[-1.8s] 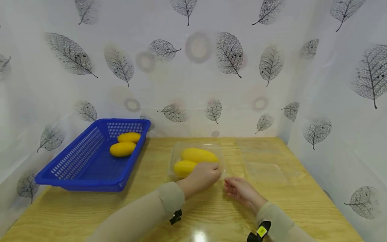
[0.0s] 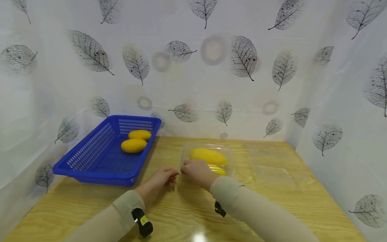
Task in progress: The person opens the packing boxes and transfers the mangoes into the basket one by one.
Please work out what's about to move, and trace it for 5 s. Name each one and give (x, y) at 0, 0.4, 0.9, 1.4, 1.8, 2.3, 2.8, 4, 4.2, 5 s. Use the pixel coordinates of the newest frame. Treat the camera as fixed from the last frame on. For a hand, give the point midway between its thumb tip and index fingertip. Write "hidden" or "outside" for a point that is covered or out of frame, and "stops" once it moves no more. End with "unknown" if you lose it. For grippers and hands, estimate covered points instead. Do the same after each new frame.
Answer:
left hand: (178, 173) (177, 175) (178, 175) (178, 178) (177, 168) (180, 167) (180, 163) (181, 150) (181, 148) (183, 144)
right hand: (184, 174) (185, 172) (184, 161) (187, 168) (222, 154) (235, 164) (236, 160) (241, 146) (241, 145) (239, 142)

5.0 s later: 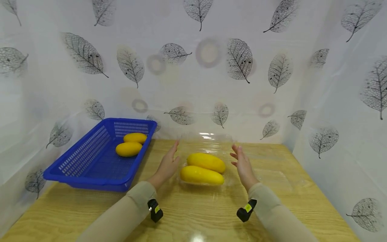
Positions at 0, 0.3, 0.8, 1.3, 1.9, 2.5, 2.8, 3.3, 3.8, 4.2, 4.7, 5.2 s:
left hand: (178, 147) (179, 147) (179, 147) (180, 148) (182, 155) (185, 154) (196, 169) (198, 178) (197, 179) (196, 177) (196, 175) (194, 172)
right hand: (236, 145) (234, 145) (232, 145) (230, 148) (226, 149) (225, 156) (229, 164) (227, 167) stops

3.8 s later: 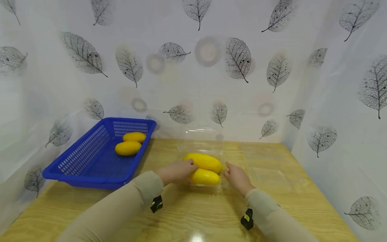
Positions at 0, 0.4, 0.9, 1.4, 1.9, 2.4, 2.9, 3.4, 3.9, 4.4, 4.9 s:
long yellow mango: (198, 177) (197, 175) (196, 175) (194, 173) (193, 172) (188, 171) (186, 168) (181, 166) (179, 165) (175, 162) (170, 160)
left hand: (196, 178) (195, 176) (194, 173) (193, 171) (191, 171) (188, 170) (185, 167) (180, 166) (178, 165) (173, 160) (169, 158)

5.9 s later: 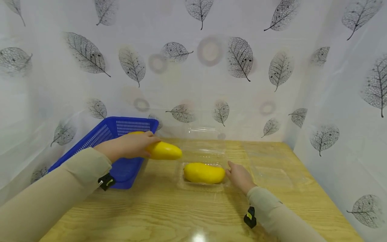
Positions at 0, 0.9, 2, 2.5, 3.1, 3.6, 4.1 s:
long yellow mango: (158, 150) (142, 142) (129, 140) (124, 138) (121, 140) (120, 143) (121, 148)
left hand: (156, 150) (140, 142) (126, 138) (120, 137) (117, 140) (117, 141) (117, 146)

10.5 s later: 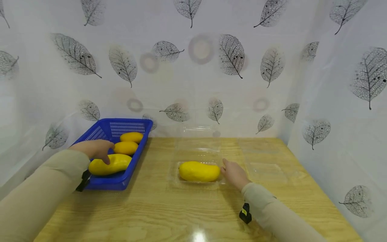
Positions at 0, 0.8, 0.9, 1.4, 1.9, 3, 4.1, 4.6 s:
left hand: (112, 156) (123, 155) (124, 154) (135, 152) (147, 152) (171, 159) (193, 173) (196, 176)

